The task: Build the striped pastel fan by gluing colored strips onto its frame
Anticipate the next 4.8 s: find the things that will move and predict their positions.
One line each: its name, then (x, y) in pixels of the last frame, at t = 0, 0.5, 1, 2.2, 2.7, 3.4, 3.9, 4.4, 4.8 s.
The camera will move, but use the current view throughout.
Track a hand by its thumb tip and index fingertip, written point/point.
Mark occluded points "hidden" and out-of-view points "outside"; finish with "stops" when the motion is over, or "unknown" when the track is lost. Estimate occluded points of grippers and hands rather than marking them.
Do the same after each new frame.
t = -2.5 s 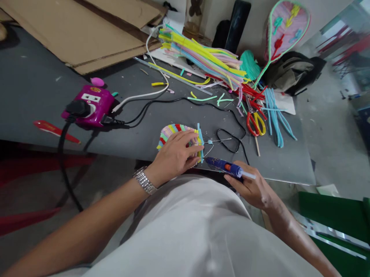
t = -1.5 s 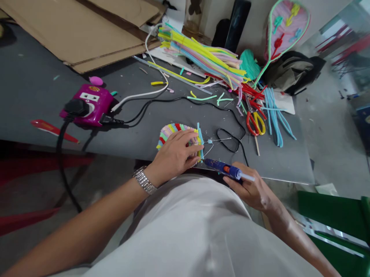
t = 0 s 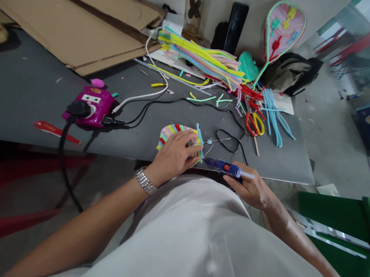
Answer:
blue hot glue gun: (227, 168) (228, 166) (228, 165) (273, 164) (276, 161) stops
thin wooden stick: (256, 145) (256, 145) (256, 145) (256, 145) (256, 145) (266, 152) (206, 164) (207, 171) (201, 167)
left hand: (198, 157)/(202, 150) (198, 157)/(202, 150) (197, 157)/(201, 150) (198, 157)/(201, 149) (197, 157)/(201, 149) (197, 155)/(203, 148) (200, 159)/(199, 161) (198, 162)/(196, 177) (195, 158)/(194, 172)
right hand: (226, 176)/(232, 180) (227, 174)/(233, 182) (226, 174)/(233, 182) (280, 171)/(277, 172) (260, 153)/(259, 154) (262, 158)/(260, 155) (215, 176)/(210, 175) (219, 174)/(211, 178) (215, 171)/(213, 183)

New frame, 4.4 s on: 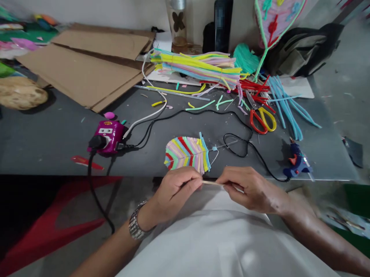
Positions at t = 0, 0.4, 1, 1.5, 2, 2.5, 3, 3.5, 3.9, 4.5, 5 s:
thin wooden stick: (211, 183) (205, 180) (204, 184) (233, 175) (242, 133) (205, 120) (209, 119) (208, 124) (209, 130) (214, 123) (206, 126)
left hand: (199, 177)/(200, 192) (195, 173)/(197, 187) (200, 177)/(192, 195) (156, 185)/(155, 189) (134, 191)/(129, 202) (207, 167)/(209, 152) stops
right hand: (225, 185)/(217, 190) (220, 182)/(220, 195) (214, 187)/(211, 194) (234, 177)/(227, 170) (235, 133)/(233, 134) (201, 120)/(203, 123) (207, 122)/(204, 126) (201, 135)/(202, 136) (203, 138)/(203, 141) (208, 130)/(206, 135) (208, 137)/(203, 139)

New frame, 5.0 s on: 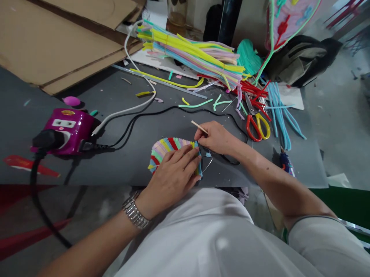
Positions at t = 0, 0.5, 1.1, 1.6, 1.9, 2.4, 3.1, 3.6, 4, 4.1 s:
thin wooden stick: (201, 129) (201, 131) (220, 126) (209, 131) (208, 132) (208, 134) (209, 134) (198, 146) (210, 135) (209, 137)
right hand: (202, 141)/(197, 143) (201, 143)/(198, 145) (215, 118)/(209, 137) (199, 128)/(201, 140) (197, 131)/(200, 142) (197, 134)/(202, 147) (199, 134)/(199, 145) (190, 143)/(196, 151) (201, 136)/(202, 148) (200, 137)/(202, 150)

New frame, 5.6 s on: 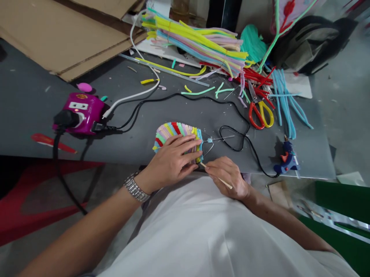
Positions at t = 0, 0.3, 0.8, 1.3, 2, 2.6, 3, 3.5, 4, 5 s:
thin wooden stick: (217, 176) (216, 177) (214, 167) (214, 165) (218, 164) (213, 162) (212, 163) (213, 161) (222, 163) (214, 175)
right hand: (212, 174)/(204, 174) (212, 175)/(204, 176) (204, 163)/(204, 165) (204, 160)/(203, 163) (208, 159)/(207, 162) (206, 158)/(209, 164) (206, 159)/(207, 164) (205, 156)/(204, 161) (216, 163)/(208, 157) (209, 172)/(201, 169)

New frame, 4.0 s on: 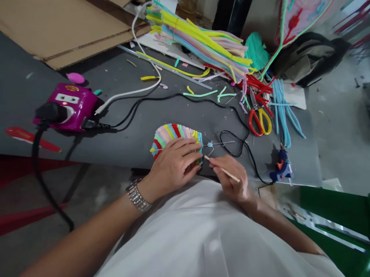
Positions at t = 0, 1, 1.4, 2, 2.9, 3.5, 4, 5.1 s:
thin wooden stick: (223, 169) (213, 181) (215, 178) (218, 172) (214, 183) (211, 182) (211, 178) (215, 158)
right hand: (216, 169)/(209, 163) (208, 177)/(200, 175) (210, 175)/(203, 173) (212, 170)/(205, 170) (208, 179)/(202, 177) (205, 177)/(198, 175) (206, 174)/(199, 171) (209, 160)/(204, 168)

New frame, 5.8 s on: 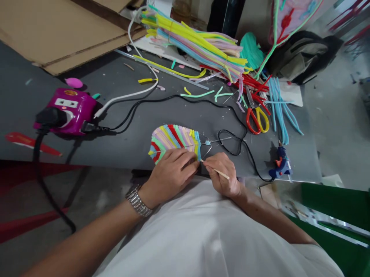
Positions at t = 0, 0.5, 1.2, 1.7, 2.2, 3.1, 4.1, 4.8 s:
thin wooden stick: (216, 169) (207, 159) (216, 164) (214, 162) (237, 150) (224, 150) (249, 142) (227, 119)
striped pastel pipe-cleaner fan: (175, 145) (175, 144) (177, 145) (176, 144) (176, 149) (181, 151) (202, 138) (180, 151)
left hand: (195, 168)/(198, 164) (195, 166)/(198, 164) (192, 171)/(197, 165) (191, 170)/(197, 165) (180, 171)/(190, 169) (201, 136)/(202, 136) (207, 131)/(207, 135) (189, 136)/(193, 134)
right hand: (209, 167)/(203, 167) (202, 158)/(202, 168) (209, 164)/(201, 166) (205, 162)/(199, 167) (228, 148)/(224, 146) (209, 152)/(210, 154) (229, 142)/(226, 140) (229, 119)/(221, 119)

